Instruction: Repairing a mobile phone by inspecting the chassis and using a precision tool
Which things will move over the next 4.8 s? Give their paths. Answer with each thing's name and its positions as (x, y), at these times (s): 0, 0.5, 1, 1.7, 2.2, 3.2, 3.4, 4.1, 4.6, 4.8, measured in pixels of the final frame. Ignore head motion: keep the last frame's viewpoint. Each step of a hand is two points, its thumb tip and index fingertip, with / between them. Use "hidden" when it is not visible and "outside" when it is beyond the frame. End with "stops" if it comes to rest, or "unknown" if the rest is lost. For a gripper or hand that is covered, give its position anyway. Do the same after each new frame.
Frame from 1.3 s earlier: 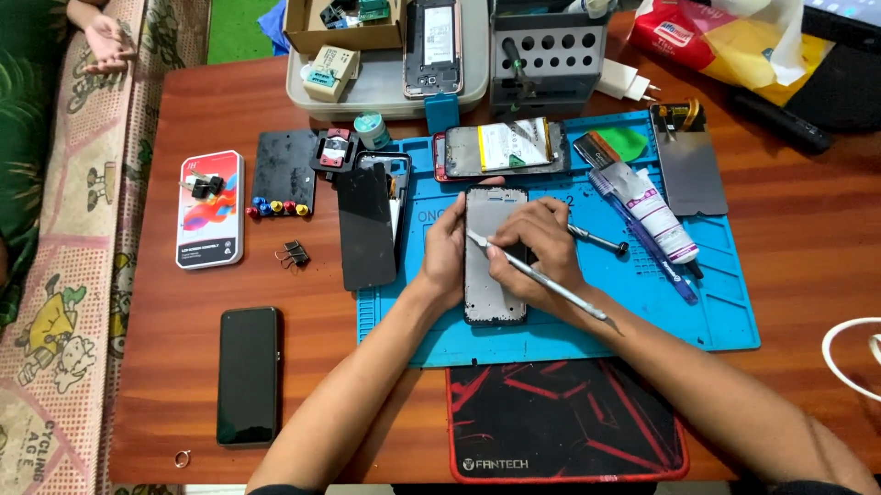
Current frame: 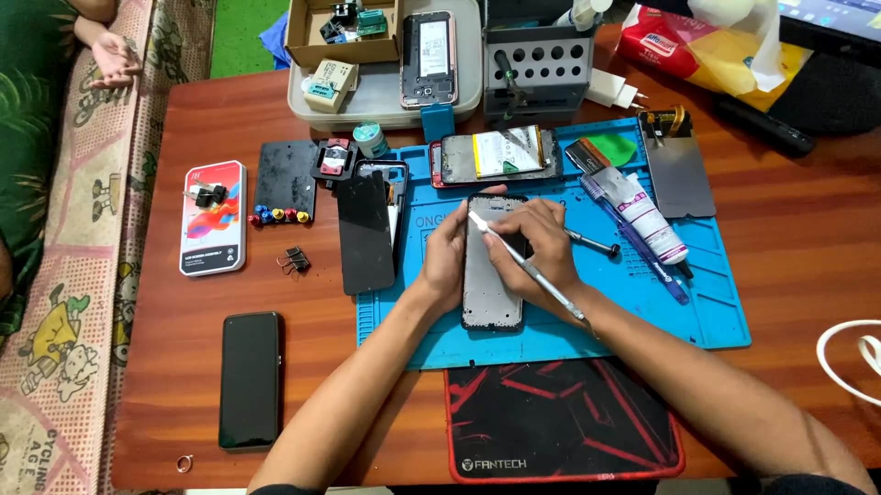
silver precision knife: (529, 268) (522, 283) (521, 284) (526, 282) (516, 285) (524, 277) (523, 277) (511, 282) (524, 275) (533, 270)
right hand: (488, 234)/(496, 230) (483, 250)/(490, 245) (486, 244)/(486, 235) (489, 249)/(488, 248) (482, 251)/(483, 249) (484, 248)/(485, 243) (486, 248)/(486, 246) (476, 246)/(478, 246) (488, 239)/(486, 235) (498, 233)/(497, 224)

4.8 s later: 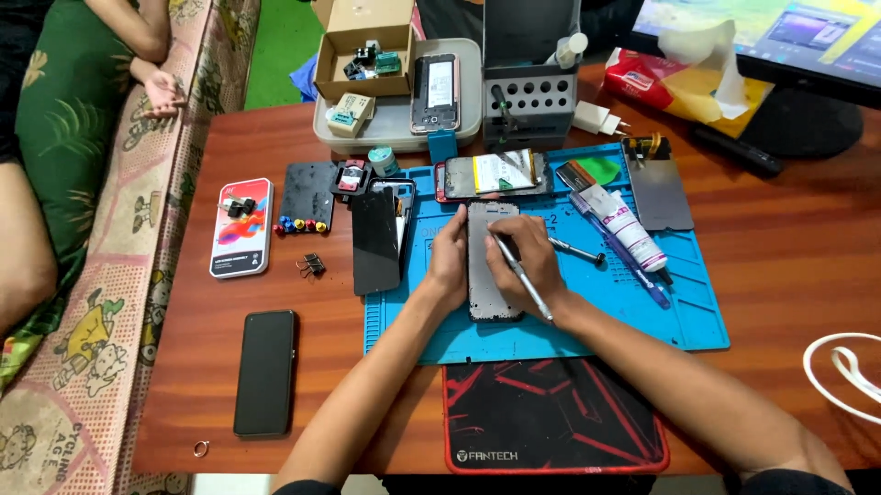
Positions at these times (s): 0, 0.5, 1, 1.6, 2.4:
right hand: (490, 240)/(488, 231) (488, 245)/(488, 235) (482, 250)/(484, 246) stops

